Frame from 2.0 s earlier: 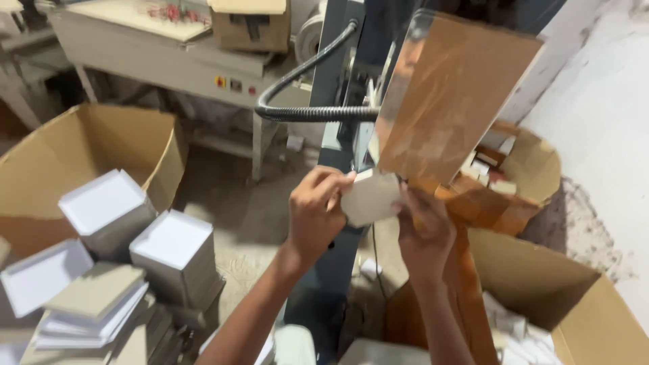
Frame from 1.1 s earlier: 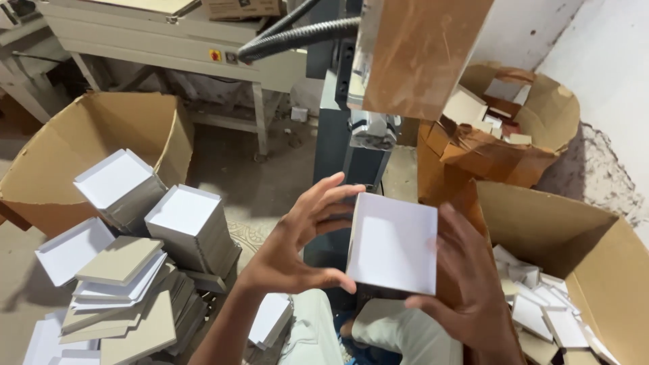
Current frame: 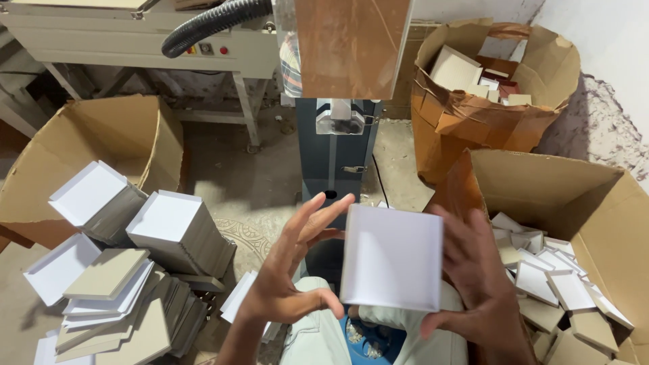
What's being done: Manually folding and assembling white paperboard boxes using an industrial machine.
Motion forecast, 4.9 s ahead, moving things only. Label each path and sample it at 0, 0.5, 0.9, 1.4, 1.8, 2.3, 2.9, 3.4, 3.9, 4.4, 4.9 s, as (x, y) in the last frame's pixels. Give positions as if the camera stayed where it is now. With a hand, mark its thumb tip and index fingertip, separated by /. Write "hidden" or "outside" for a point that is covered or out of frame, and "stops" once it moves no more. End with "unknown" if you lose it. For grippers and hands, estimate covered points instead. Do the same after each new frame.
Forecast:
white paperboard box tray: (243, 301) (247, 297) (327, 238) (329, 137) (326, 125) (329, 135) (326, 133) (353, 138) (328, 134) (343, 218) (429, 276)
left hand: (341, 323)/(319, 199) (267, 318)/(264, 312) (300, 229)/(296, 222) (299, 126)/(304, 108) (314, 132)/(320, 115) (296, 130)/(298, 107) (296, 127)/(301, 108) (315, 136)/(324, 124) (291, 136)/(295, 115) (308, 276)/(279, 155) (313, 319)/(286, 223)
right hand: (432, 329)/(478, 212) (494, 323)/(508, 307) (357, 234)/(360, 208) (366, 137)/(362, 120) (361, 145)/(363, 124) (371, 139)/(362, 121) (364, 131)/(363, 112) (367, 145)/(377, 120) (362, 134)/(368, 117) (363, 267)/(374, 238) outside/(484, 258)

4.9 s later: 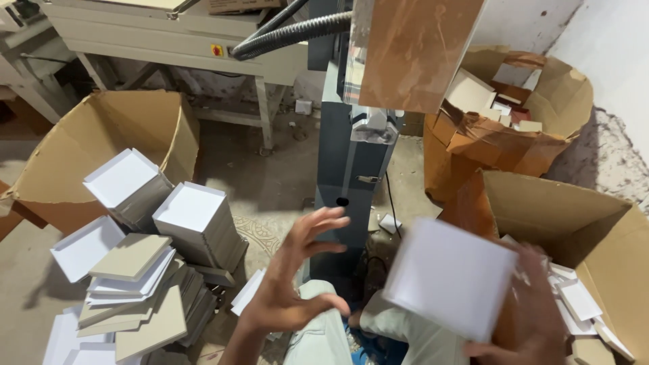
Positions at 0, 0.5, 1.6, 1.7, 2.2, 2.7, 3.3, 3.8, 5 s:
white paperboard box tray: (250, 293) (255, 287) (357, 114) (355, 111) (360, 119) (359, 99) (364, 97) (357, 128) (415, 239)
left hand: (341, 308)/(322, 216) (268, 317)/(267, 306) (332, 130)/(342, 111) (341, 128)/(353, 112) (337, 126)/(344, 110) (338, 126)/(349, 113) (348, 124)/(356, 119) (345, 136)/(336, 113) (364, 313)/(348, 181)

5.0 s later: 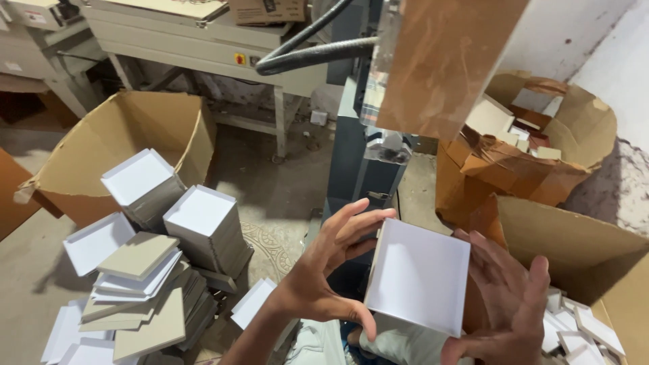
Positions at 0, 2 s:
left hand: (366, 340)/(359, 203) (281, 336)/(280, 319)
right hand: (448, 355)/(547, 257) (468, 358)/(493, 336)

